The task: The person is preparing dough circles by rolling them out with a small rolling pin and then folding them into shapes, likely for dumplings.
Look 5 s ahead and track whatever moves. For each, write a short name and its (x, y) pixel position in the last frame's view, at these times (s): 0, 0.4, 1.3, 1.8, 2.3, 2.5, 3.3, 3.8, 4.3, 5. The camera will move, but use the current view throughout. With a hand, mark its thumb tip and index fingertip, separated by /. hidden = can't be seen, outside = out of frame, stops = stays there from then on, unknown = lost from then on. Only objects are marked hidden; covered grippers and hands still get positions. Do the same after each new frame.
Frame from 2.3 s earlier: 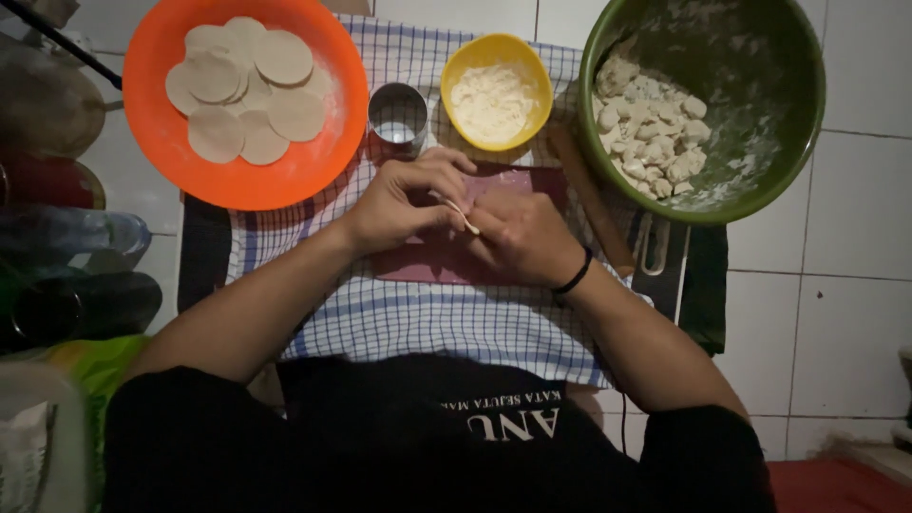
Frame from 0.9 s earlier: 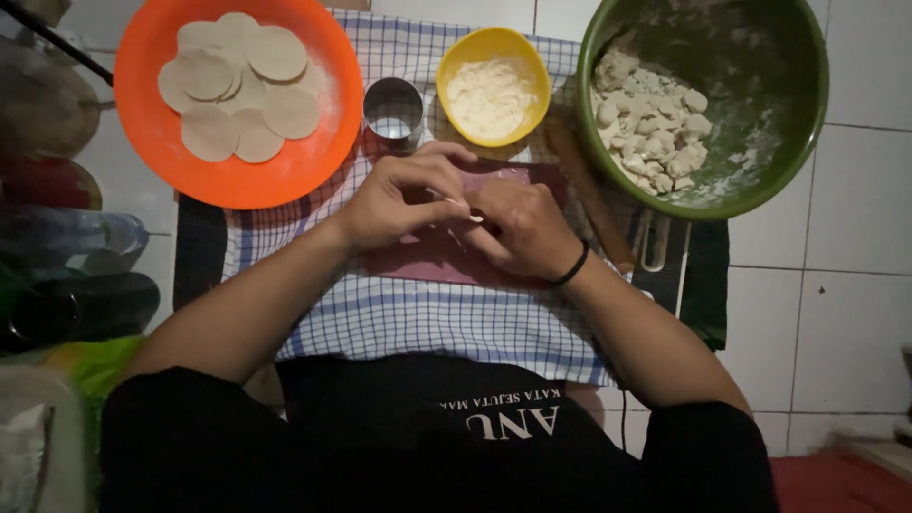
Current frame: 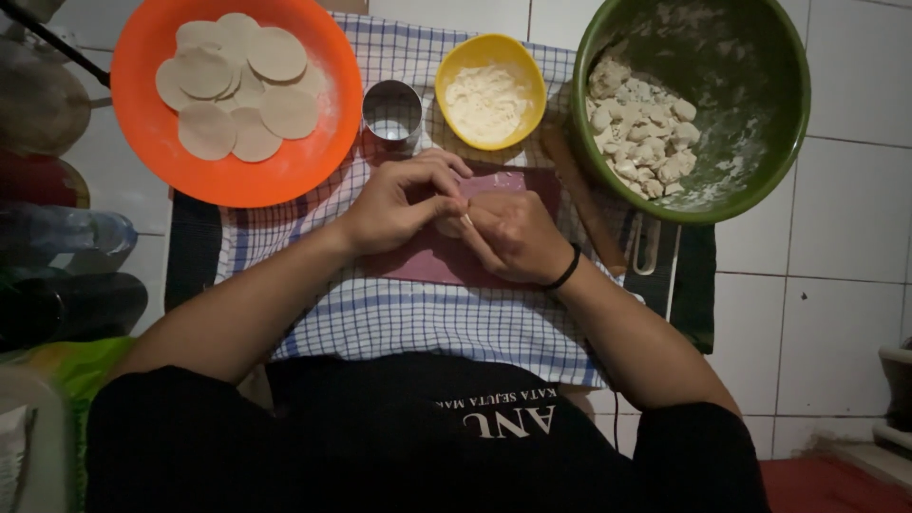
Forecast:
small flat dough disc: (455, 221) (458, 209) (455, 210) (452, 201) (459, 198) (458, 206) (457, 216) (459, 203) (461, 209) (453, 209)
left hand: (463, 208)/(461, 208) (460, 201)/(458, 199) (464, 211)/(462, 200) (462, 205)/(458, 195) (461, 201)/(466, 190) (462, 209)/(465, 195) (458, 214)/(470, 196) (459, 211)/(456, 199) (464, 211)/(458, 212) (462, 217)/(457, 208)
right hand: (456, 222)/(481, 241) (453, 219)/(470, 226) (450, 223)/(473, 239) (453, 217)/(467, 228) (458, 213)/(488, 236) (455, 212)/(486, 231) (461, 206)/(494, 240) (453, 215)/(483, 235) (453, 229)/(482, 236) (448, 222)/(473, 223)

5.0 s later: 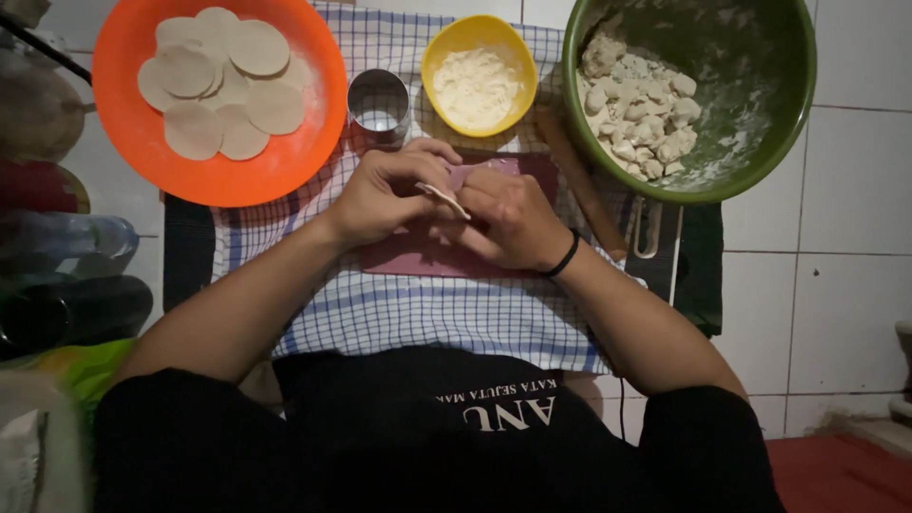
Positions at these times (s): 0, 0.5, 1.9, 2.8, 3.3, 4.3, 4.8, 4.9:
small flat dough disc: (445, 202) (443, 201) (445, 201) (440, 195) (448, 204) (465, 201) stops
left hand: (455, 210)/(450, 201) (455, 211)/(449, 195) (460, 213)/(447, 202) (452, 201)/(448, 188) (460, 211)/(450, 207) (458, 202)/(457, 201) (461, 194)/(456, 193) (463, 193)/(460, 192)

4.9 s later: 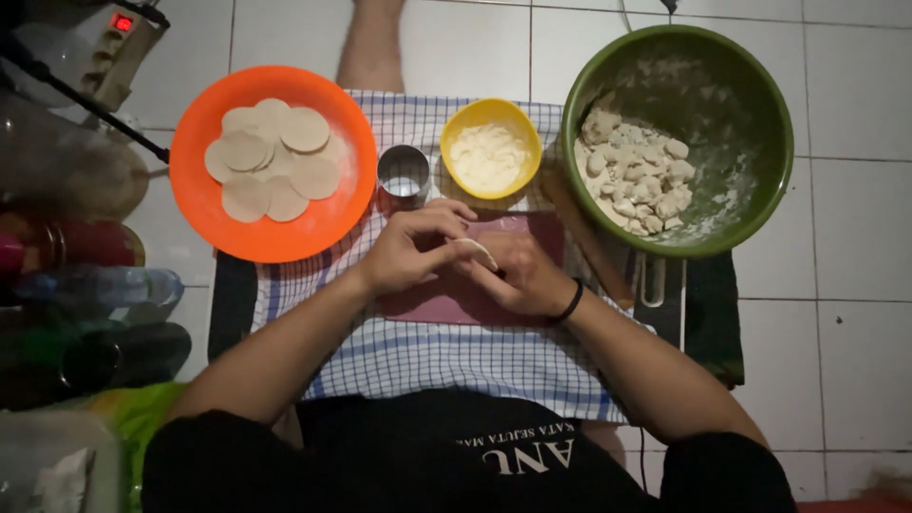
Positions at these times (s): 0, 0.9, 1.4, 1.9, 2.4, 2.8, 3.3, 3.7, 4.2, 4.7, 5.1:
small flat dough disc: (477, 255) (471, 236) (473, 235) (504, 222) (495, 239) (523, 267) (518, 275) (517, 266) (501, 247) (484, 245) (483, 248)
left hand: (472, 251)/(469, 251) (471, 236)/(468, 232) (472, 237)/(469, 229) (491, 226)/(492, 222) (505, 233)/(499, 236) (500, 268)/(493, 275) (502, 270)/(489, 275) (510, 263)/(502, 262) (505, 253)/(501, 229) (484, 239)/(474, 241) (479, 245)/(474, 250)
right hand: (459, 261)/(476, 279) (465, 247)/(485, 264) (472, 235)/(465, 239) (500, 229)/(503, 221) (490, 240)/(496, 238) (523, 273)/(526, 269) (524, 280)/(521, 279) (522, 272)/(518, 268) (495, 256)/(502, 237) (483, 265)/(494, 227) (487, 261)/(486, 232)

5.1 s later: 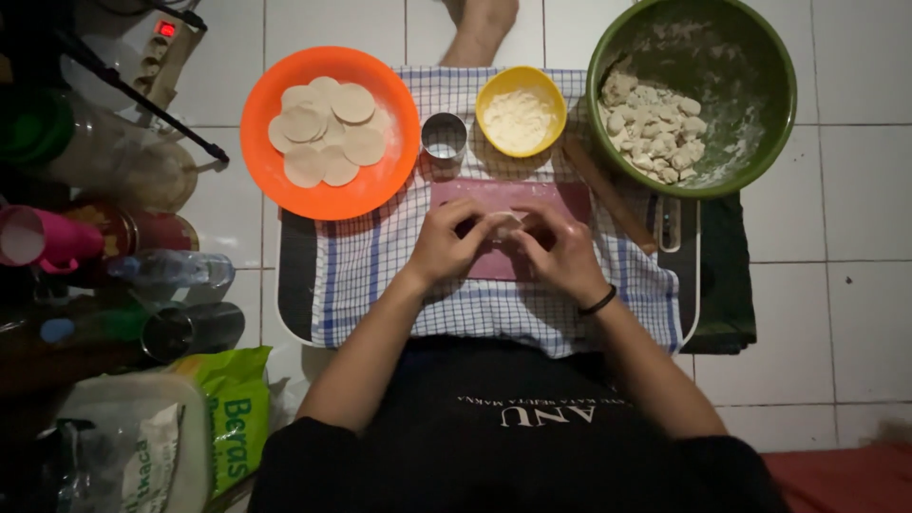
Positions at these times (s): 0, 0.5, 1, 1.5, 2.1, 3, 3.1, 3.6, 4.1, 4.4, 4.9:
small wooden rolling pin: (610, 195) (610, 195) (610, 195) (610, 195) (610, 195) (610, 195) (610, 195) (610, 195) (600, 191) (611, 197) (520, 217)
left hand: (503, 221)/(498, 226) (512, 242)/(510, 234) (503, 224)/(505, 215) (502, 225)/(501, 223) (512, 246)/(508, 219) (498, 237)/(494, 217) (484, 229)/(491, 208) (483, 223)/(487, 205) (509, 251)/(516, 227) (510, 257)/(511, 231) (495, 236)/(478, 205)
right hand: (512, 236)/(511, 208) (515, 247)/(519, 248) (514, 244)/(524, 248) (527, 238)/(526, 242) (603, 223)/(608, 208) (498, 165)/(486, 123) (500, 188)/(495, 163) (521, 264)/(521, 244) (622, 235)/(633, 228) (630, 232)/(640, 227) (565, 263)/(551, 218)

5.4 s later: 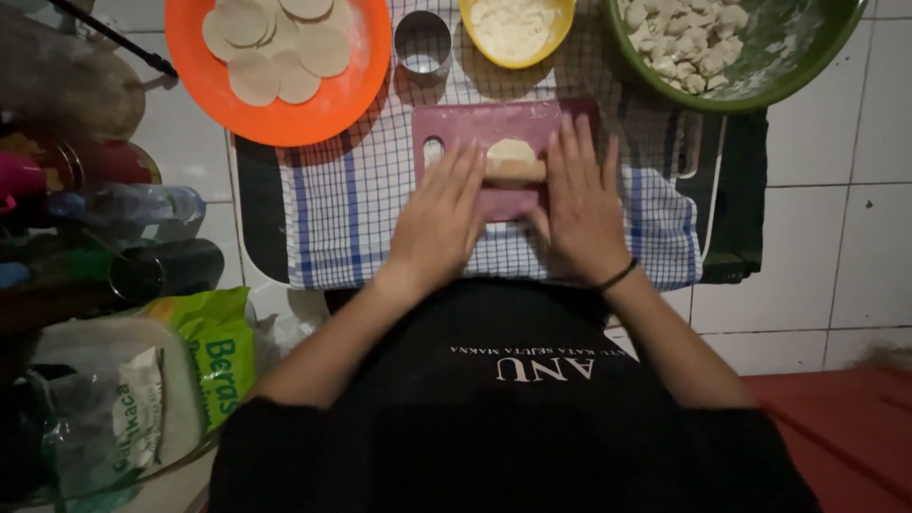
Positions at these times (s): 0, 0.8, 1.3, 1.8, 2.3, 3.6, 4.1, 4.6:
small wooden rolling pin: (516, 171) (516, 152) (513, 181) (512, 169) (513, 140) (514, 194) (511, 197) (594, 143)
left hand: (491, 206)/(485, 154) (514, 172)/(483, 105) (502, 242)/(484, 176) (508, 219)/(478, 149) (509, 164)/(479, 97) (498, 237)/(485, 188) (493, 217)/(479, 142) (519, 168)/(514, 121)
right hand: (520, 200)/(548, 134) (520, 153)/(559, 89) (516, 231)/(540, 162) (514, 199)/(543, 128) (515, 144)/(552, 77) (513, 253)/(538, 184) (544, 216)/(527, 182) (592, 182)/(606, 142)

